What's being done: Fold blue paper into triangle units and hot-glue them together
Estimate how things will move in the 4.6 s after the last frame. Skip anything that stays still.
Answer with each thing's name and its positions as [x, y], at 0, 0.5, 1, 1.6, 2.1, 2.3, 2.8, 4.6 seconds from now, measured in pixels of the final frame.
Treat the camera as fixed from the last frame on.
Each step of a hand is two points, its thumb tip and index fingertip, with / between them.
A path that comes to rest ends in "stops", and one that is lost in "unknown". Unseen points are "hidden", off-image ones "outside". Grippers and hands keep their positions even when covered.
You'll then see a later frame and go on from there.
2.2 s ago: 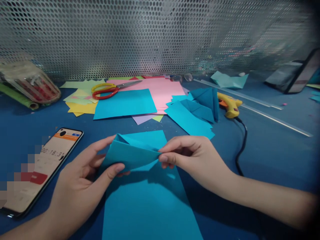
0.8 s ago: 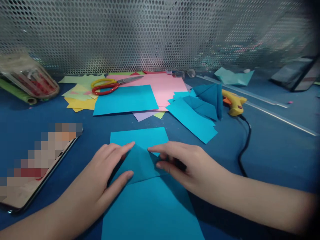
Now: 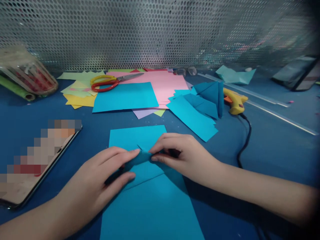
folded blue paper triangle: [142, 168] [142, 165] [144, 170] [147, 170] [148, 170] [149, 169] [150, 168] [146, 161]
left hand: [130, 167]/[142, 151] [121, 170]/[136, 164] [129, 168]/[133, 171] [124, 177]/[143, 172] [134, 203]/[141, 175] [134, 200]/[146, 181] [125, 189]/[144, 180] [123, 167]/[135, 156]
right hand: [152, 156]/[149, 157] [157, 162]/[148, 168] [155, 156]/[147, 155] [160, 165]/[154, 171] [159, 171]/[161, 176] [159, 174]/[159, 175] [165, 173]/[156, 173] unknown

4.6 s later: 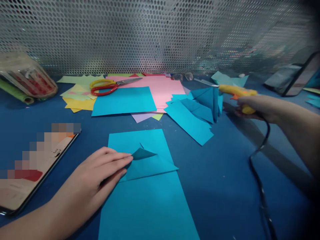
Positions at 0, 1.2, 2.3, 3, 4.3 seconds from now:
folded blue paper triangle: [144, 165] [139, 162] [138, 160] stops
yellow hot glue gun: hidden [188, 158] [182, 157] [184, 156] [196, 143]

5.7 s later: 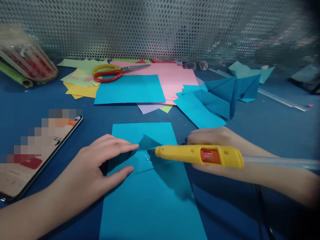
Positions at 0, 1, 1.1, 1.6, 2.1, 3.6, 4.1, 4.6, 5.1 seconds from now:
yellow hot glue gun: [202, 155] [206, 159] [207, 162] [212, 155] [212, 159] [204, 157] [214, 145] [213, 138] [220, 135]
right hand: [186, 159]/[202, 163] [188, 164]/[207, 166] [188, 163]/[208, 166] [191, 161]/[214, 164] [192, 161]/[211, 163] [188, 158]/[204, 164] [203, 153]/[212, 157] [197, 153]/[199, 154] unknown

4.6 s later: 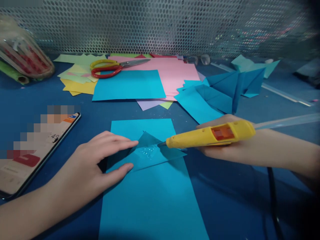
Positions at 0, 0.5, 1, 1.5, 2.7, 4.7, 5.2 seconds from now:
yellow hot glue gun: [214, 135] [221, 131] [228, 128] [223, 135] [255, 98] hidden hidden
left hand: [130, 162]/[138, 145] [131, 162]/[138, 144] [132, 161]/[137, 144] [132, 163]/[138, 146] [132, 162]/[138, 145] [132, 165]/[137, 145] [131, 162]/[139, 136]

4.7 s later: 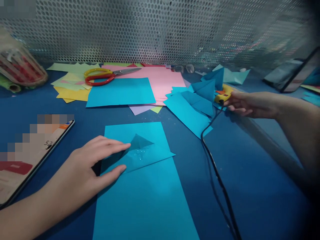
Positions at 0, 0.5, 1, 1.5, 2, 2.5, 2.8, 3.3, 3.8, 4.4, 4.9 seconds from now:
left hand: [125, 165]/[130, 147] [124, 163]/[131, 138] [125, 165]/[133, 148] [120, 163]/[138, 157] [117, 168]/[140, 159] [119, 169]/[132, 165] [120, 168]/[134, 155] [130, 174]/[136, 154] [119, 169]/[131, 162] [120, 179]/[147, 169] [113, 177]/[144, 170]

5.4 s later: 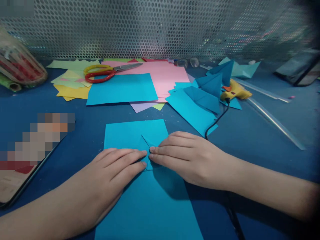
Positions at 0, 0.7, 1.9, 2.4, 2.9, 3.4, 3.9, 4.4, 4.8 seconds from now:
folded blue paper triangle: [147, 157] [147, 155] [144, 154] [151, 154] [149, 154] [150, 155] [174, 104] [194, 96] [194, 96]
yellow hot glue gun: [237, 91] [237, 91] [237, 91] [237, 91] [240, 91] [243, 89] stops
left hand: [120, 176]/[147, 168] [134, 224]/[153, 167] [137, 190]/[142, 171] [130, 185]/[142, 166] [122, 184]/[142, 162] [124, 184]/[148, 173] [122, 182]/[146, 171] [140, 238]/[153, 161] outside/[154, 163]
right hand: [162, 162]/[150, 162] [161, 160]/[151, 160] [165, 161]/[143, 161] [195, 132]/[191, 137] [219, 127]/[242, 131] [161, 156]/[153, 147] [186, 118]/[173, 125] [155, 120]/[149, 118] [143, 113]/[142, 117]

